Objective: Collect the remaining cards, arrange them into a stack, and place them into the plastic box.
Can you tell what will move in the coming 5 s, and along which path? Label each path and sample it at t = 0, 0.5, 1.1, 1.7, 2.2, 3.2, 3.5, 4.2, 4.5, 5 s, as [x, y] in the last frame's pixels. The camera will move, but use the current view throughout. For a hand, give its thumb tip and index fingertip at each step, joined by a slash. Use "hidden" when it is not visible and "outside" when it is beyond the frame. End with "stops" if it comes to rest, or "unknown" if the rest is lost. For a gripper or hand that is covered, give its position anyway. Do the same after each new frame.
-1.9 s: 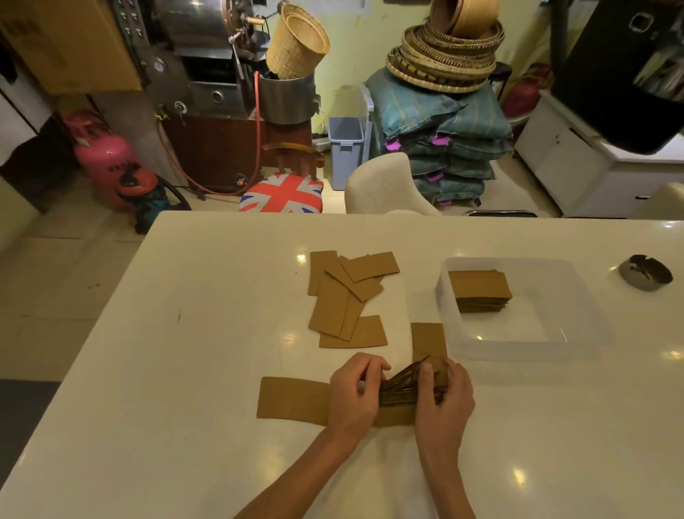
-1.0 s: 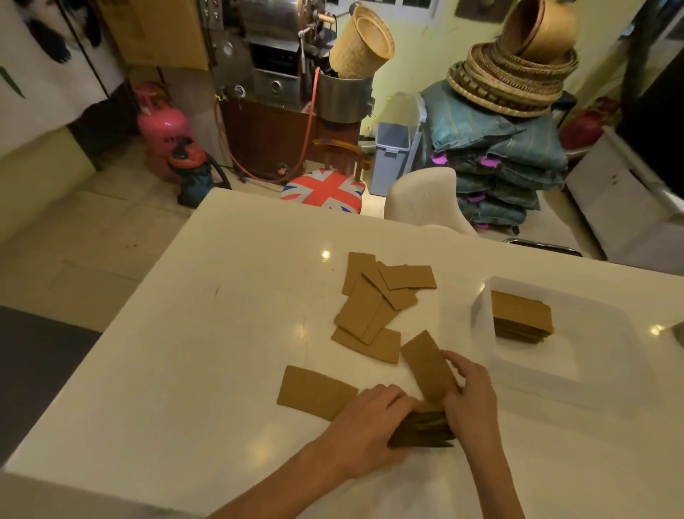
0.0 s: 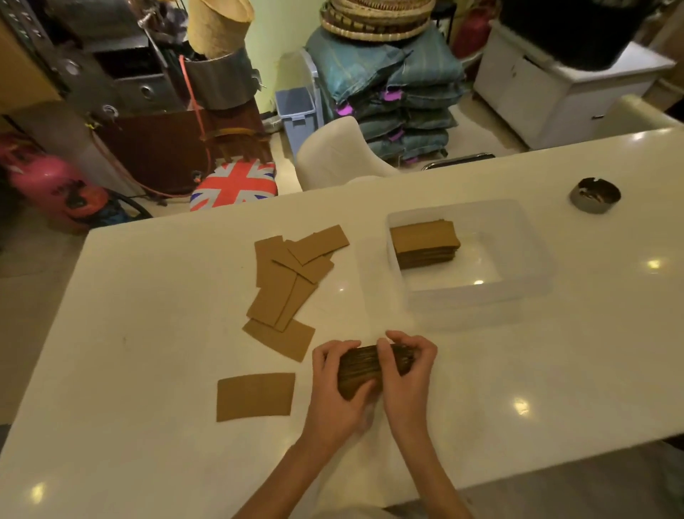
thick stack of brown cards: [372, 367] [381, 355] [388, 357] [387, 361] [391, 361] [397, 312] [388, 296] [448, 234] [441, 259] [432, 276]
left hand: [372, 379]/[360, 344] [343, 333]/[353, 324] [350, 335]/[363, 324] [345, 340]/[356, 324] [342, 337]/[366, 339] [447, 304]/[420, 258] [397, 276]/[368, 243] [399, 211]/[397, 205] [429, 263]/[401, 225] [417, 282]/[396, 235]
right hand: [384, 342]/[402, 336] [409, 329]/[403, 307] [410, 326]/[406, 308] [413, 333]/[398, 316] [390, 375]/[386, 333] [419, 276]/[373, 291] [428, 269]/[388, 286] [467, 228]/[454, 222] [444, 256]/[455, 242] [440, 277]/[456, 272]

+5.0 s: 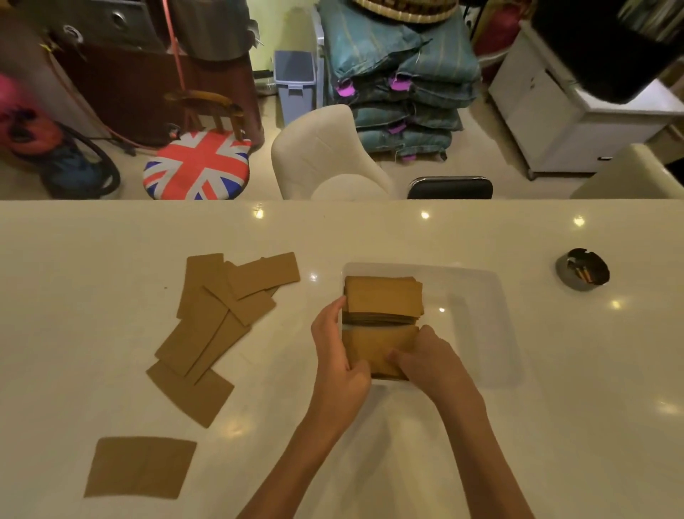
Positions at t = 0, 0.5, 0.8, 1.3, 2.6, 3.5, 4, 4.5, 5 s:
thick stack of brown cards: [379, 351] [382, 352] [376, 364] stops
bunch of brown cards: [214, 323] [214, 323] [214, 323] [215, 321] [210, 366] [207, 401] [219, 373] [208, 372] [168, 369]
single brown card: [140, 467] [140, 467] [140, 467] [96, 418] [137, 343] hidden hidden hidden hidden
left hand: [358, 361]/[345, 299] [364, 356]/[348, 301] [213, 399]/[203, 372] [152, 410]/[123, 392] [154, 373]/[154, 336] [161, 368]/[167, 340] [156, 385]/[162, 350] [134, 364]/[143, 338] [110, 374]/[63, 333]
right hand: [389, 350]/[411, 342] [397, 342]/[417, 351] [368, 321]/[360, 314] [220, 292]/[260, 273] [210, 266]/[219, 245] [221, 424]/[259, 382] [240, 382]/[237, 355] [209, 382]/[238, 343] [166, 375]/[185, 343]

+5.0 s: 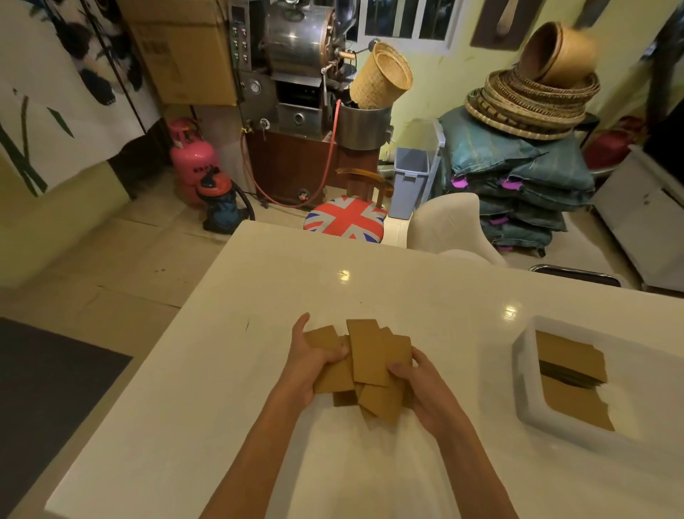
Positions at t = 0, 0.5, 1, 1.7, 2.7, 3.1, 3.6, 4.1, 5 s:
bunch of brown cards: [369, 364] [375, 369] [310, 372] [380, 353] [356, 408] [363, 412] [362, 417] stops
left hand: [349, 350]/[311, 313] [338, 338]/[347, 331] [318, 345]/[303, 329] [385, 373]/[381, 333] [340, 429]/[347, 376] [358, 427]/[349, 371] [351, 433]/[366, 382] [360, 443]/[352, 394] [359, 424]/[360, 399]
right hand: [386, 364]/[394, 344] [398, 359]/[399, 340] [363, 360]/[374, 341] [369, 375]/[379, 343] [370, 419]/[390, 365] [374, 424]/[380, 385] [375, 430]/[374, 384] [374, 464]/[358, 404] [451, 374]/[450, 365]

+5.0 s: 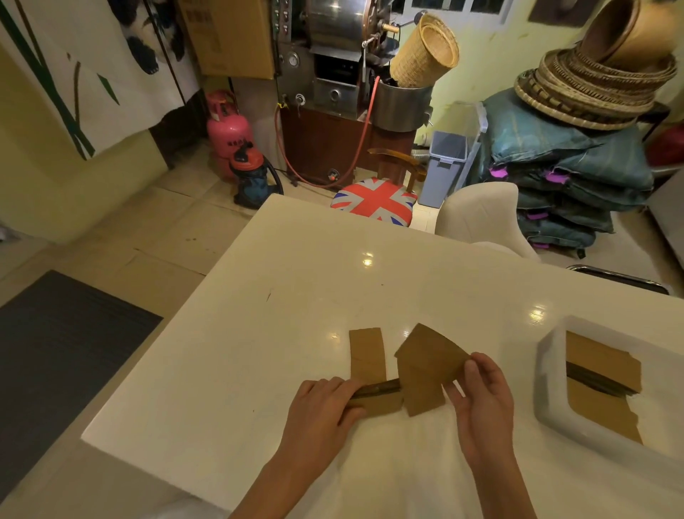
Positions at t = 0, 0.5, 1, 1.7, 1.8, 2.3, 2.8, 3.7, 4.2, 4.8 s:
bunch of brown cards: [374, 397] [368, 405] [370, 410] [361, 407] [368, 406] [376, 403] [326, 398] [429, 389] [403, 383] [395, 386]
single brown card: [368, 356] [368, 356] [368, 356] [368, 356] [368, 356] [368, 356] [361, 344] [486, 412] hidden hidden
left hand: [368, 402]/[372, 377] [363, 408]/[365, 387] [365, 417]/[365, 403] [356, 421]/[354, 396] [357, 422]/[355, 399] [359, 436]/[362, 393] [305, 407]/[313, 381] [408, 384]/[420, 367] [391, 349]/[404, 342] [372, 344]/[378, 338]
right hand: [468, 364]/[467, 355] [468, 360]/[473, 348] [478, 358]/[479, 350] [403, 392]/[403, 378] [430, 392]/[428, 381] [406, 415]/[393, 385] [364, 332]/[348, 290] [464, 414]/[471, 408] [390, 393]/[425, 365] [424, 367]/[435, 358]

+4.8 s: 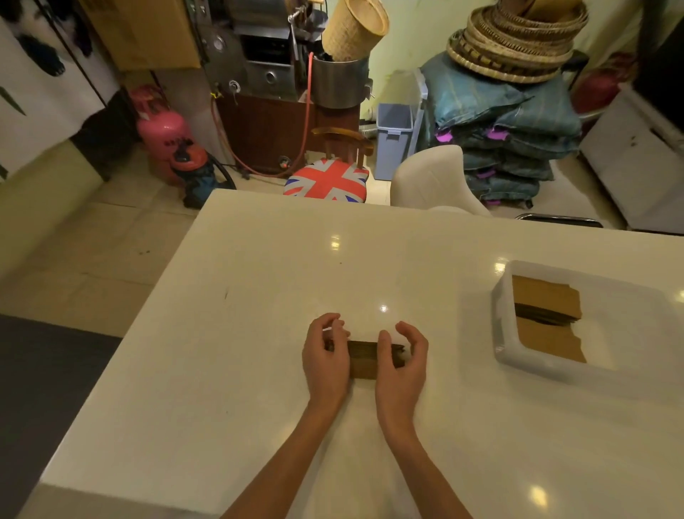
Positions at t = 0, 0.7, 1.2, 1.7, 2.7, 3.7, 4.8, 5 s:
bunch of brown cards: [363, 358] [371, 363] [373, 361] [364, 341] [424, 353] [426, 363] [612, 292] [656, 320]
left hand: [336, 323]/[340, 316] [348, 337]/[347, 329] [342, 335]/[334, 315] [326, 320]/[341, 319] [388, 306]/[407, 307] [407, 373]/[414, 336] [593, 277]/[571, 250] [537, 278]/[517, 255]
right hand: [387, 334]/[396, 324] [396, 343]/[396, 334] [403, 345]/[403, 330] [384, 316]/[386, 317] [459, 343]/[437, 313] [433, 376]/[449, 329] [628, 294]/[626, 279] [680, 322]/[670, 313]

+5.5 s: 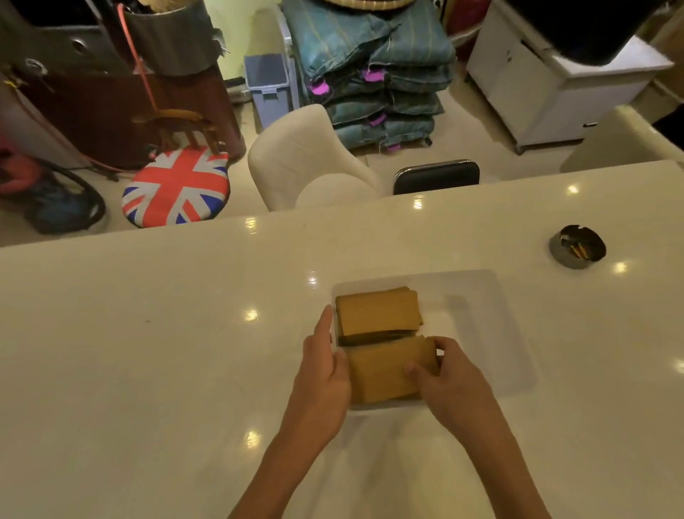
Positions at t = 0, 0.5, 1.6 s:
bunch of brown cards: [391, 368] [384, 367] [379, 380]
left hand: [341, 339]/[331, 303] [352, 349]/[333, 302] [329, 355]/[313, 314]
right hand: [409, 360]/[425, 336] [410, 354]/[430, 362] [515, 331]/[509, 313]

